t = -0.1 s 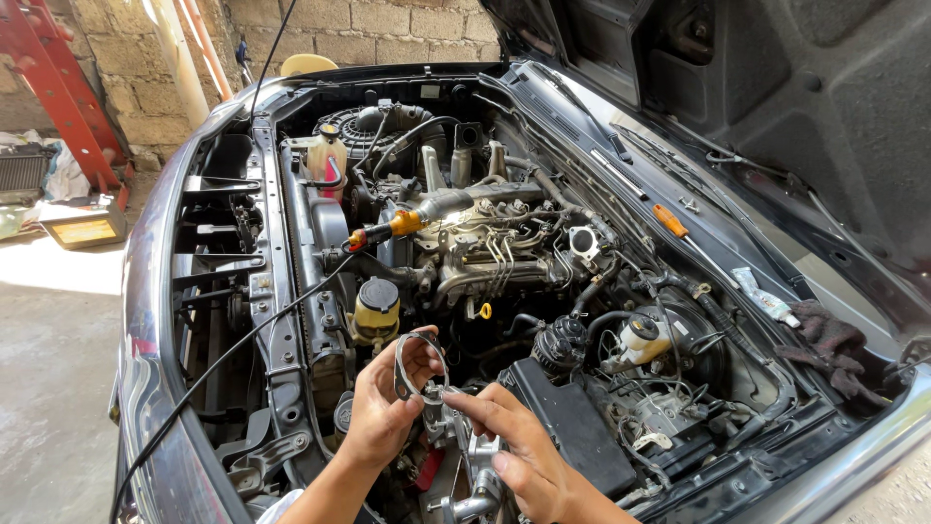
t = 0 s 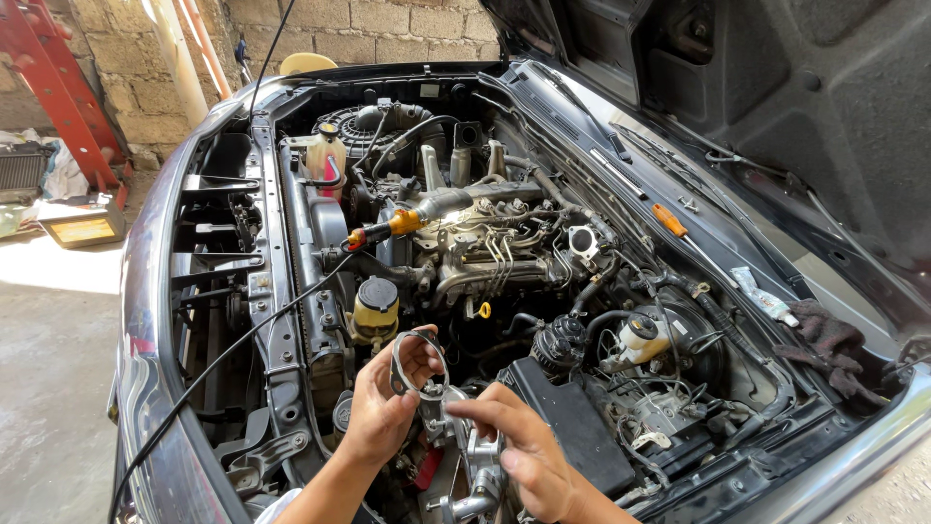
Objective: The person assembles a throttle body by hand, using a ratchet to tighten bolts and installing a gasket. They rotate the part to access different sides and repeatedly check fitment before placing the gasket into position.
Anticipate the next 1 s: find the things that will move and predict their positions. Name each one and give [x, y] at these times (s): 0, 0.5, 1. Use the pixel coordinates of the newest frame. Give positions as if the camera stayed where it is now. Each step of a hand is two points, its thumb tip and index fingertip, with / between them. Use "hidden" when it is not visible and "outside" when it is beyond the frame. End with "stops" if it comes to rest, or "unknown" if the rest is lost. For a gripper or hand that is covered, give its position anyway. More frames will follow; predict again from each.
left hand: [411, 394]/[431, 330] [417, 406]/[437, 334] [433, 400]/[423, 322]
right hand: [510, 455]/[455, 397] [500, 444]/[458, 377] [500, 460]/[450, 394]

